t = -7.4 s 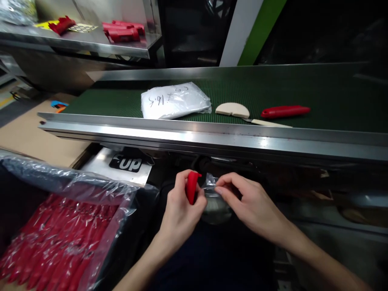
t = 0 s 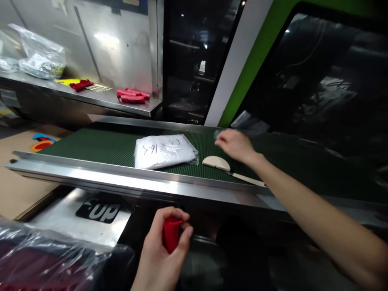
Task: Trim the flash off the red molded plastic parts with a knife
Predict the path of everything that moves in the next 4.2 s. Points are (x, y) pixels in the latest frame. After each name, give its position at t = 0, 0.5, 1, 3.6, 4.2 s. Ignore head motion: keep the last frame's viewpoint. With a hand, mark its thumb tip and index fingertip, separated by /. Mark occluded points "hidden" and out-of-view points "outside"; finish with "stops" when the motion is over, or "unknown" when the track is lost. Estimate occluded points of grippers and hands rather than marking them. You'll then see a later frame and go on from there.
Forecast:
red molded plastic part: (172, 234) (180, 252) (168, 256) (257, 266) (234, 285)
small clear plastic bag: (241, 124) (200, 214) (214, 270) (229, 277) (219, 270)
left hand: (188, 222)/(181, 217) (196, 238)/(192, 232) (200, 237)/(180, 233) (204, 264)/(191, 247) (218, 267)/(210, 264)
right hand: (222, 133)/(225, 134) (217, 204)/(206, 205) (227, 256)/(221, 256) outside outside

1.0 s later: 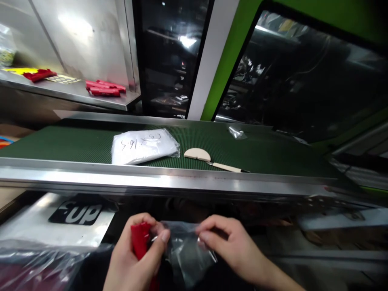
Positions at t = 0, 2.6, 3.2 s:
red molded plastic part: (141, 245) (224, 241) (210, 262)
small clear plastic bag: (187, 251) (204, 256) (197, 252)
left hand: (173, 223)/(156, 223) (184, 250)/(174, 237) (197, 250)/(190, 248)
right hand: (200, 237)/(196, 238) (242, 275)/(235, 263) (227, 286)/(221, 284)

